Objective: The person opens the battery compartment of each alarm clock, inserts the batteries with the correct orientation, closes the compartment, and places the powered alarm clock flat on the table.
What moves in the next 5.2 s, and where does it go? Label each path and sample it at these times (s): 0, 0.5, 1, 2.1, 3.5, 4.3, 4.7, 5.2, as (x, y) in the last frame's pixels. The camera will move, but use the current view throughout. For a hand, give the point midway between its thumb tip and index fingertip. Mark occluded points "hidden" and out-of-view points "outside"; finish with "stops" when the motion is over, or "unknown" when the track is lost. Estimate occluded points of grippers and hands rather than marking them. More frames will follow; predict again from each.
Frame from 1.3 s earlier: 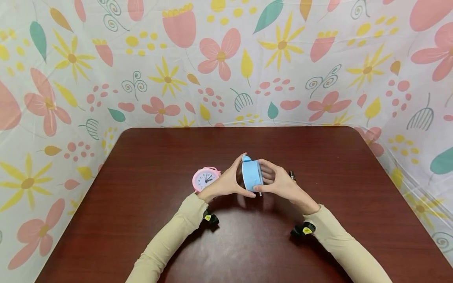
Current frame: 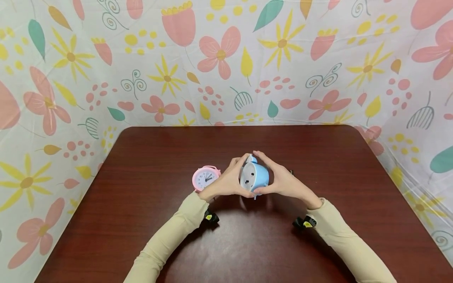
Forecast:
right hand: (262, 172) (258, 175) (258, 180) (261, 174) (262, 180) stops

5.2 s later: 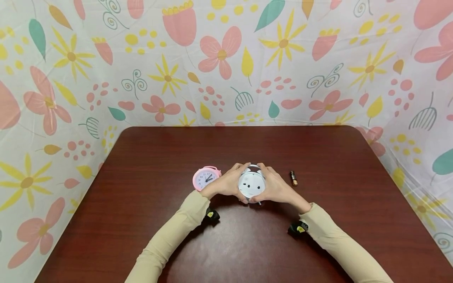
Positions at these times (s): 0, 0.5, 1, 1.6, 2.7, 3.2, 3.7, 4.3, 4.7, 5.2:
right hand: (260, 182) (261, 178) (260, 185) (257, 189) (262, 195) (263, 196) (263, 194) (260, 193) (261, 189) (262, 186)

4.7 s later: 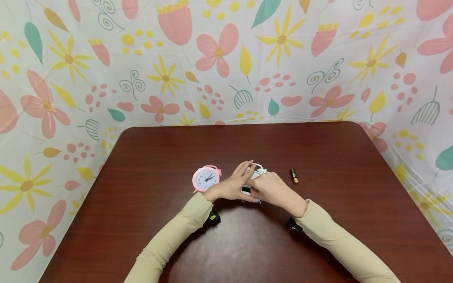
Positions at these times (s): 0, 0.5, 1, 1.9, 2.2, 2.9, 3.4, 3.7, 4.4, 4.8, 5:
white battery cover: (249, 187) (250, 185) (258, 182) (274, 178) (274, 179) (274, 182) stops
right hand: (260, 188) (261, 185) (270, 173) (286, 181) (284, 182) (284, 183) (285, 179) (289, 172) (298, 174) (298, 176) (295, 173)

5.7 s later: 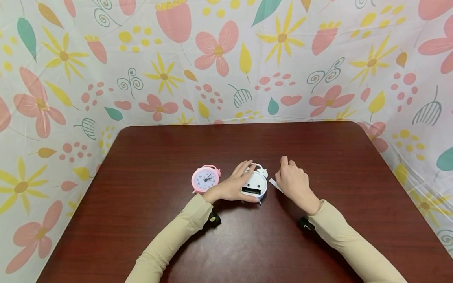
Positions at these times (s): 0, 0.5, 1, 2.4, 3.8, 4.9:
black and gold battery: hidden (275, 170) (267, 171) (256, 183) hidden (249, 190)
right hand: (291, 169) (281, 166) (271, 170) (260, 185) (256, 184) (264, 190)

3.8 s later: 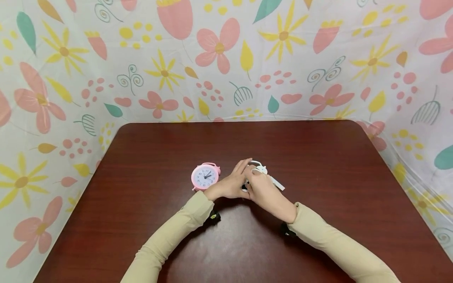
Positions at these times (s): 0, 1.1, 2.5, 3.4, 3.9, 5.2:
right hand: (256, 182) (264, 188) (267, 188) stops

